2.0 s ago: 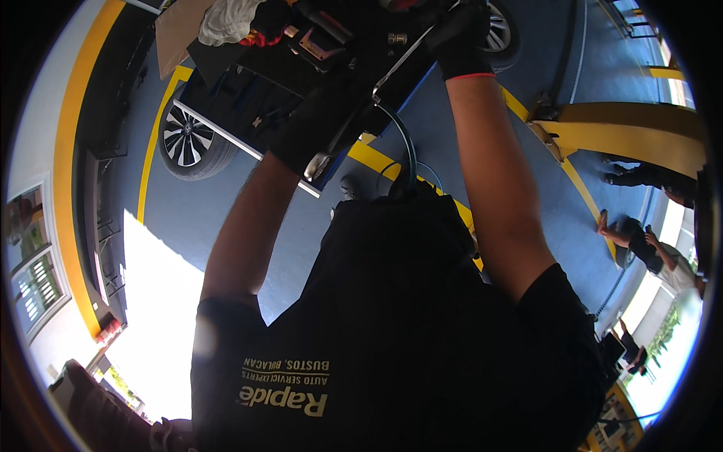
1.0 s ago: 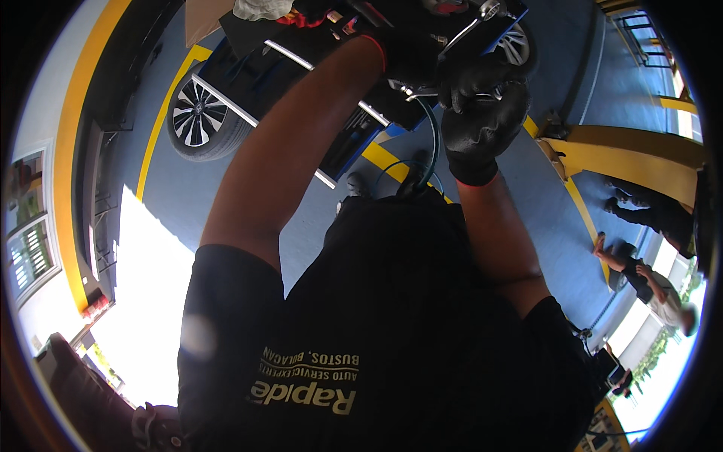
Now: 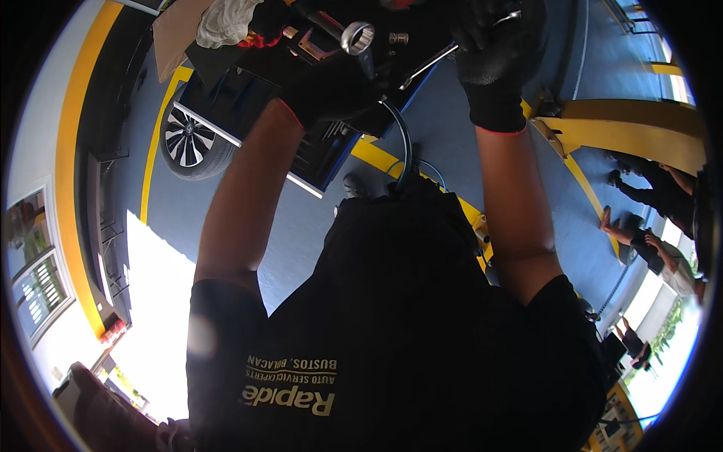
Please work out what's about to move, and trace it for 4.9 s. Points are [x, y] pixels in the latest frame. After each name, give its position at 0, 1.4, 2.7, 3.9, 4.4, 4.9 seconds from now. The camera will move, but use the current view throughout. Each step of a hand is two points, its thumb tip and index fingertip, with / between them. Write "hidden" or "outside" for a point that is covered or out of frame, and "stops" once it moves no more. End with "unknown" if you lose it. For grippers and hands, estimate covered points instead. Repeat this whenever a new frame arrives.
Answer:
silver combination wrench: [447, 51] [415, 49] [407, 69] [402, 59] stops
silver combination wrench: [368, 68] [334, 102] hidden [312, 75] [357, 50] [350, 25]
green air hose with metal fitting: [407, 140] [415, 120] [384, 116] [411, 99] [411, 107] [400, 101]
left hand: [378, 95]/[380, 87] [384, 89]/[382, 83] [413, 62]/[433, 31] [327, 77]/[361, 57] [312, 41]/[383, 38] [276, 20]/[387, 20]
right hand: [539, 11]/[504, 13] outside/[451, 4] [552, 115]/[455, 73] outside outside outside

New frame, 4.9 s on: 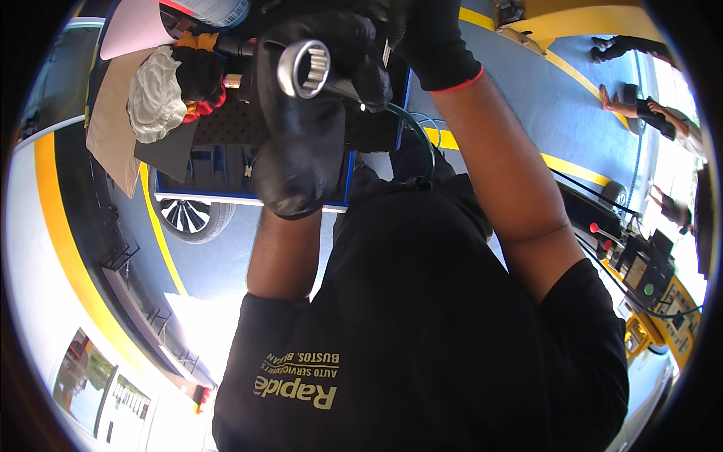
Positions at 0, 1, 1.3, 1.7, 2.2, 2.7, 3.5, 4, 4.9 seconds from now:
silver combination wrench: [386, 54] [394, 58] [386, 53] [398, 48] [443, 75] [401, 104] [374, 112] [385, 95] [391, 82]
silver combination wrench: [332, 84] [346, 128] [342, 140] [362, 144] [377, 107] hidden hidden hidden hidden
green air hose with metal fitting: [423, 136] [412, 125] [411, 126] [414, 134] [419, 153] [403, 146] [382, 134] [383, 138] [401, 127]
left hand: [226, 154]/[364, 38] [324, 239]/[332, 218] [358, 266]/[347, 231] [400, 255]/[381, 234] [402, 36]/outside outside outside outside outside
right hand: outside outside outside outside [595, 38]/[522, 35] [551, 96]/[468, 68] [448, 217]/[421, 150] [507, 150]/[445, 112] [541, 39]/[462, 33]

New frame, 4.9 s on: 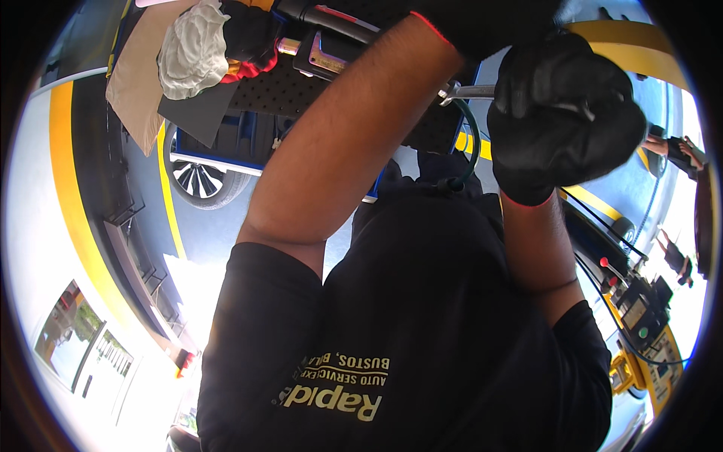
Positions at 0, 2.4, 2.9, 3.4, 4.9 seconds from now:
silver combination wrench: [488, 92] [497, 57] [510, 56] [521, 55] outside
silver combination wrench: hidden [373, 175] [378, 136] [416, 166] [417, 204]
green air hose with metal fitting: [474, 136] [503, 128] [508, 100] [490, 139] [414, 187]
right hand: [633, 99]/[569, 68] outside [621, 45]/[573, 68] outside/[575, 3] outside

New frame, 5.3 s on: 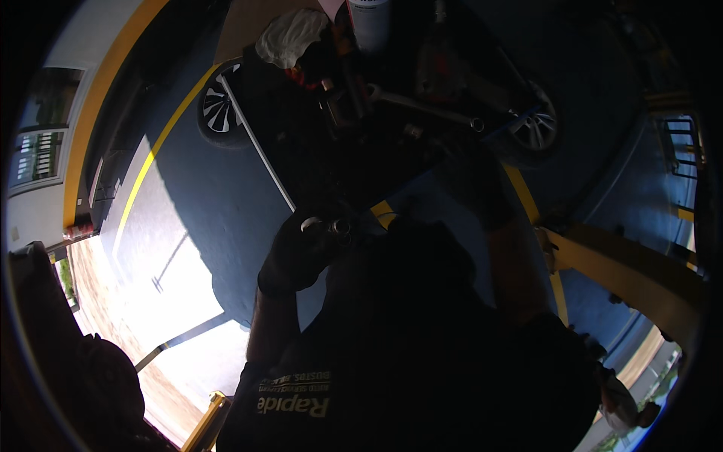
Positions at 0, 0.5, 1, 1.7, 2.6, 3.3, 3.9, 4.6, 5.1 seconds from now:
silver combination wrench: [311, 226] [309, 200] [304, 205] [292, 200] [288, 197] [309, 187] [329, 186] stops
green air hose with metal fitting: [340, 227] [331, 196] [330, 200] [314, 213] [306, 215] [332, 195] [351, 159] stops
small metal air coupler: [412, 131] [412, 131] [412, 131] [412, 131] [412, 131] [429, 148] [442, 143] [435, 139] [430, 136]
left hand: [327, 226]/[336, 215] [323, 214]/[327, 203] [316, 230]/[319, 195] [285, 211]/[304, 188] [291, 209]/[314, 187] [312, 205]/[326, 188] [350, 168]/[353, 158] [353, 163]/[356, 153] [353, 162]/[353, 162]
right hand: [443, 147]/[440, 129] [413, 143]/[409, 127] [371, 144]/[376, 120] [418, 154]/[417, 130] [435, 154]/[438, 133] [427, 151]/[432, 128] [438, 148]/[439, 132] [415, 133]/[417, 111] [452, 139]/[448, 119]

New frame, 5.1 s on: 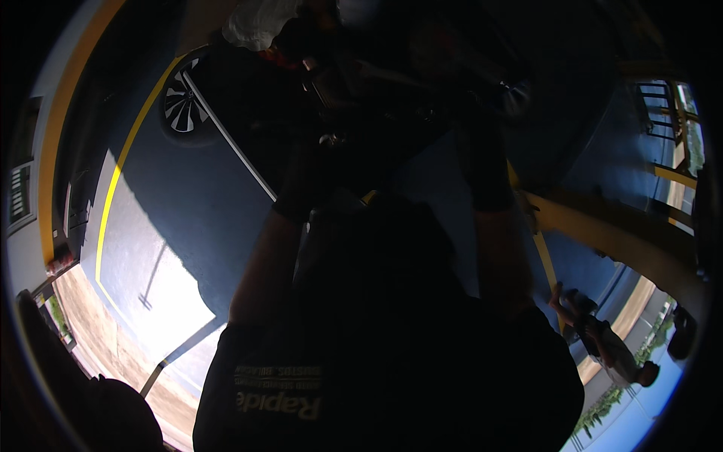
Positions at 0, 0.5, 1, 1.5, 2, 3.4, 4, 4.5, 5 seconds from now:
left hand: [344, 146]/[343, 145] [344, 144]/[340, 135] [345, 144]/[344, 139] [348, 142]/[350, 134] [351, 141]/[356, 130] [350, 142]/[348, 135] [352, 146]/[346, 136] [349, 145]/[351, 125] [354, 144]/[353, 125]
right hand: [452, 115]/[446, 95] [447, 114]/[444, 98] [437, 111]/[436, 106] [437, 111]/[436, 99] [442, 107]/[437, 96] [409, 125]/[410, 109] [429, 111]/[428, 96] [434, 111]/[433, 96] [433, 110]/[432, 104]

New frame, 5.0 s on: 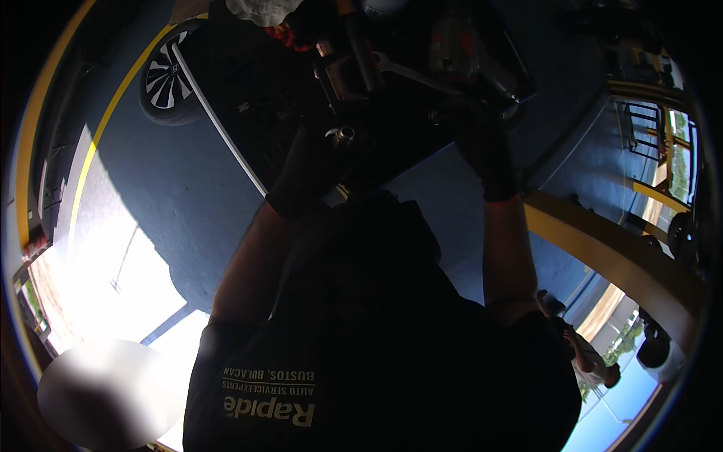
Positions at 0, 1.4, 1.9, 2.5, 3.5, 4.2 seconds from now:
silver combination wrench: [321, 162] [314, 170] [323, 173] [318, 167] [319, 165] [318, 186]
green air hose with metal fitting: [347, 134] [335, 131] [339, 139] [345, 132] [352, 129] [352, 208]
left hand: [362, 142]/[361, 120] [339, 147]/[339, 124] [338, 146]/[336, 116] [333, 138]/[336, 124] [346, 140]/[347, 114] [331, 211]/[346, 183]
right hand: [445, 115]/[444, 109] [445, 125]/[447, 115] [439, 120]/[444, 107] [442, 123]/[448, 107] [447, 120]/[449, 108] [400, 175]/[396, 152]

